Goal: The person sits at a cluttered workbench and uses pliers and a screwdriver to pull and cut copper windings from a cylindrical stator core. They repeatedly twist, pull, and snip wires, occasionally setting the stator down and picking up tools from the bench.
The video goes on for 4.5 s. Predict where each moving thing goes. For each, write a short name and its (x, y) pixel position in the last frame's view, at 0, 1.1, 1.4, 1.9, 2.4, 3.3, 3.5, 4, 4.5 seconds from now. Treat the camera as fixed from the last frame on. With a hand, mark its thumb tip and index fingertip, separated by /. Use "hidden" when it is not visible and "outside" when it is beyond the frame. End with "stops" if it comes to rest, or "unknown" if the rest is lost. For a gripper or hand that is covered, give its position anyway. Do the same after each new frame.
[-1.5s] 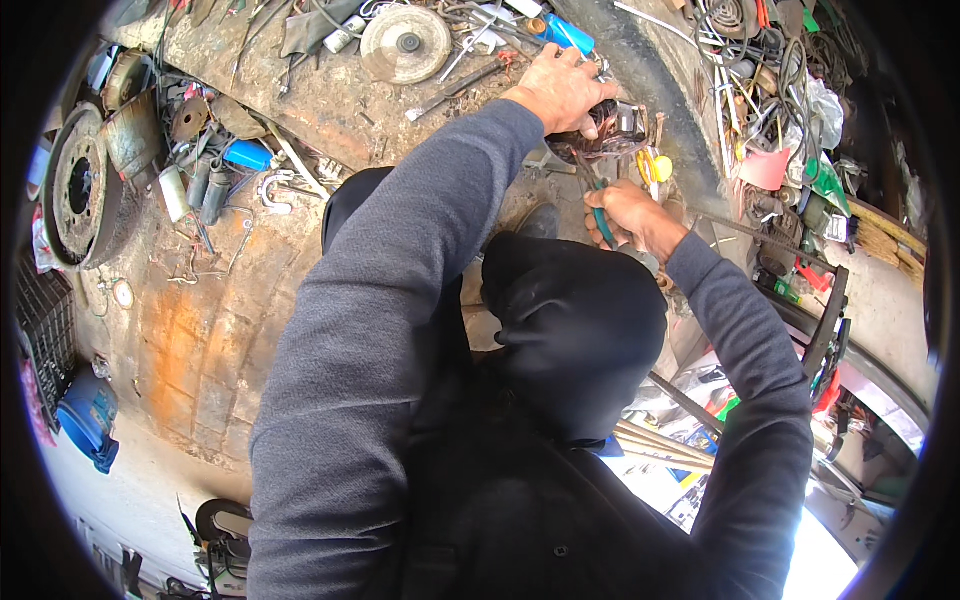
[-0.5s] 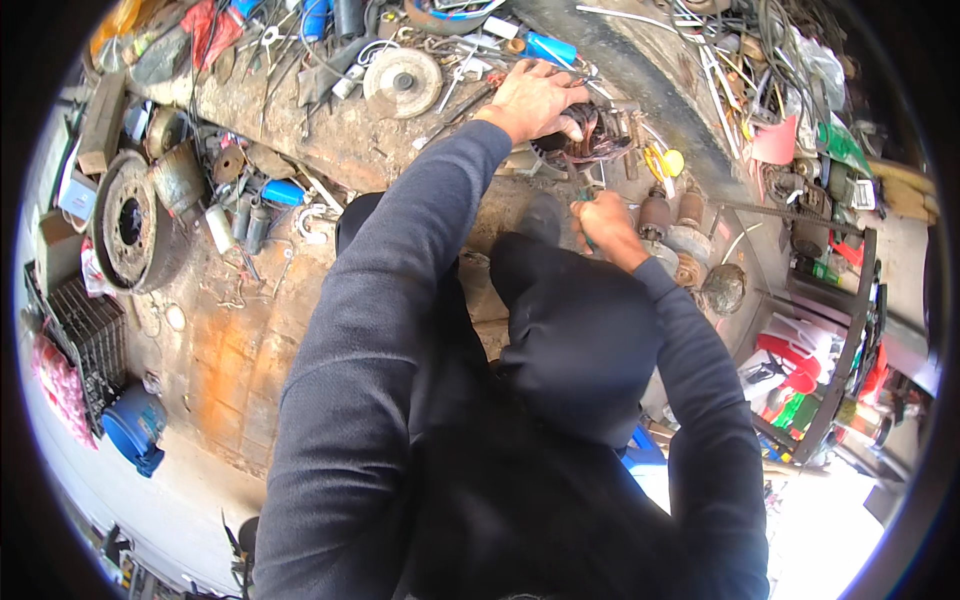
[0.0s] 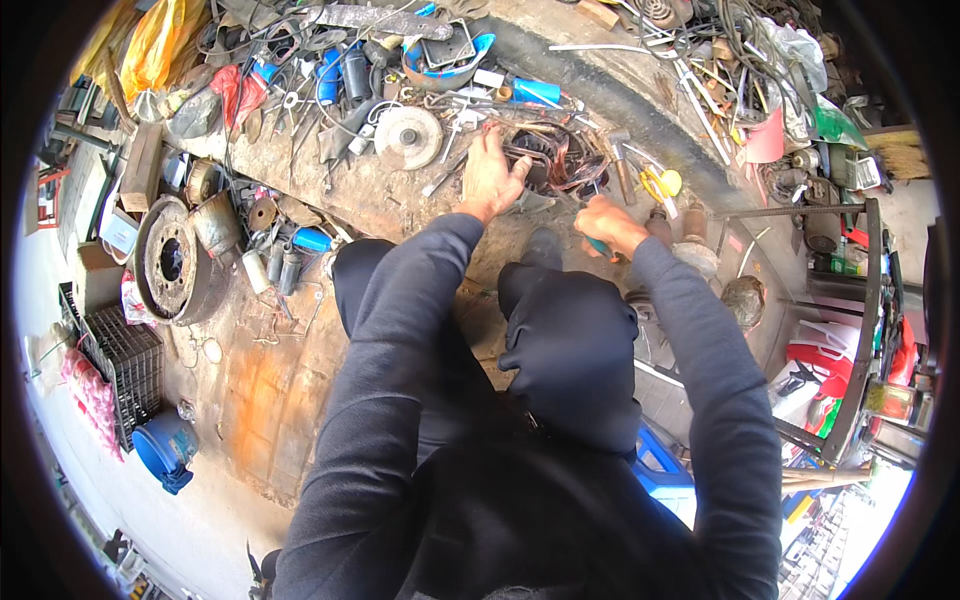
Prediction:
teal-handled pliers: (590, 222) (583, 196) (588, 200) (602, 221) (586, 204) (595, 227) (593, 222) (562, 233) (553, 225)
left hand: (531, 162)/(502, 127) (563, 174)/(498, 136) (568, 165)/(507, 141) (571, 164)/(510, 143) (572, 164)/(513, 144) (571, 166)/(511, 145) (567, 168)/(507, 147) (551, 176)/(490, 141) (542, 173)/(532, 141)
right hand: (582, 222)/(586, 233) (587, 209)/(591, 206) (588, 207)/(595, 209) (587, 208)/(594, 209) (592, 204)/(602, 201) (589, 228)/(590, 239) (584, 243)/(585, 254) (555, 247)/(568, 237) (557, 252)/(564, 239)

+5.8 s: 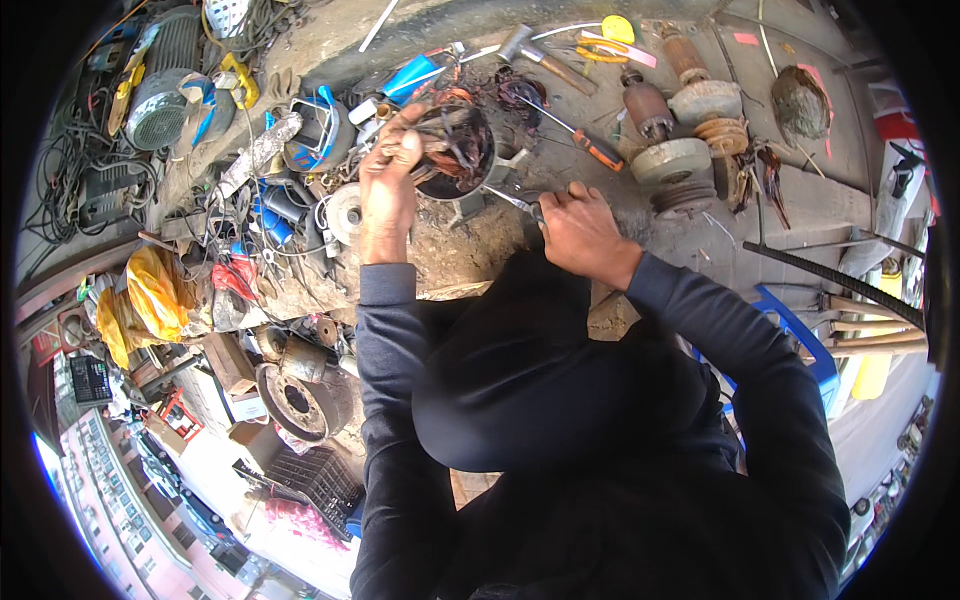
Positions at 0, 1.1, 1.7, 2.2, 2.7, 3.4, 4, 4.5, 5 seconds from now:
cylindrical stator with copper windings: (454, 154) (453, 170) (467, 157) (468, 165) (468, 166) (475, 168) (466, 152) (465, 144) (458, 152)
teal-handled pliers: (530, 208) (526, 192) (481, 224) (551, 191) (556, 170) (546, 142) (550, 180) (547, 171) (542, 178)
left hand: (414, 130)/(427, 122) (451, 95)/(455, 89) (499, 162)/(413, 120) (480, 158)/(432, 128) (474, 157)/(428, 120) (464, 147)/(426, 117) (459, 138)/(430, 118) (469, 139)/(431, 112) (462, 144)/(428, 115)
right hand: (552, 225)/(552, 209) (527, 199)/(541, 215) (480, 215)/(489, 229) (535, 183)/(558, 187) (540, 162)/(561, 164) (551, 157)/(549, 145) (523, 173)/(547, 175) (544, 181)/(565, 185) (533, 197)/(545, 184)

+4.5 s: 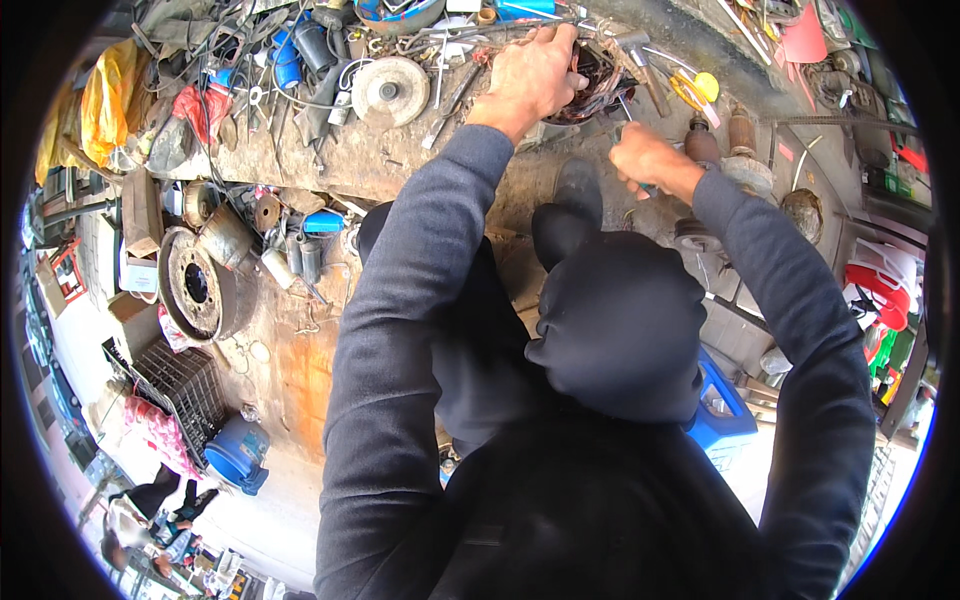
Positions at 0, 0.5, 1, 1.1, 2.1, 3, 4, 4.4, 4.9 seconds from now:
cylindrical stator with copper windings: (578, 84) (571, 86) (575, 83) (577, 93) (568, 101) (578, 92) (566, 91) (563, 88) (573, 86)
teal-handled pliers: (622, 150) (597, 155) (586, 153) (585, 158) (607, 125) (603, 131) (563, 161) (567, 159) (596, 153)
left hand: (583, 83)/(568, 40) (579, 82)/(566, 40) (580, 96)/(567, 36) (594, 109)/(567, 32) (587, 79)/(562, 37) (598, 106)/(555, 19) (571, 95)/(540, 42) (564, 97)/(537, 35) (563, 110)/(554, 35)
right hand: (618, 157)/(628, 171) (584, 167)/(593, 162) (589, 174)/(596, 174) (586, 177)/(590, 176) (626, 139)/(618, 136) (593, 161)/(601, 157) (565, 149)/(561, 161) (570, 149)/(567, 154) (592, 155)/(589, 175)

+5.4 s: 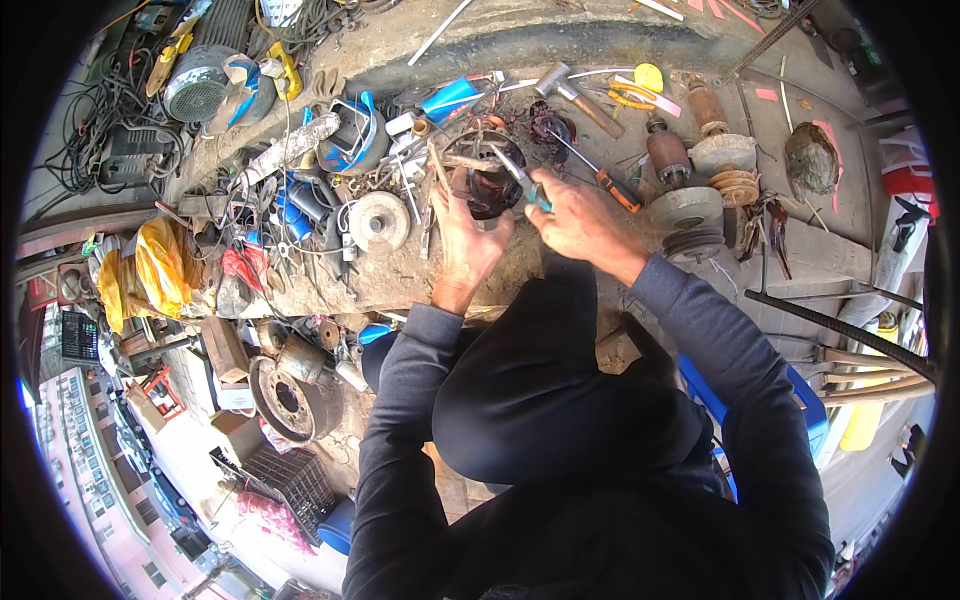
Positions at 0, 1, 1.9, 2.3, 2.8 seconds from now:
teal-handled pliers: (528, 184) (552, 179) (552, 160) (547, 169) (573, 191)
left hand: (508, 213)/(466, 167) (486, 186)/(463, 164) stops
right hand: (532, 212)/(533, 177) (584, 188)/(584, 183) (573, 162)/(587, 156) (568, 171)/(583, 166) (566, 188)/(588, 194)

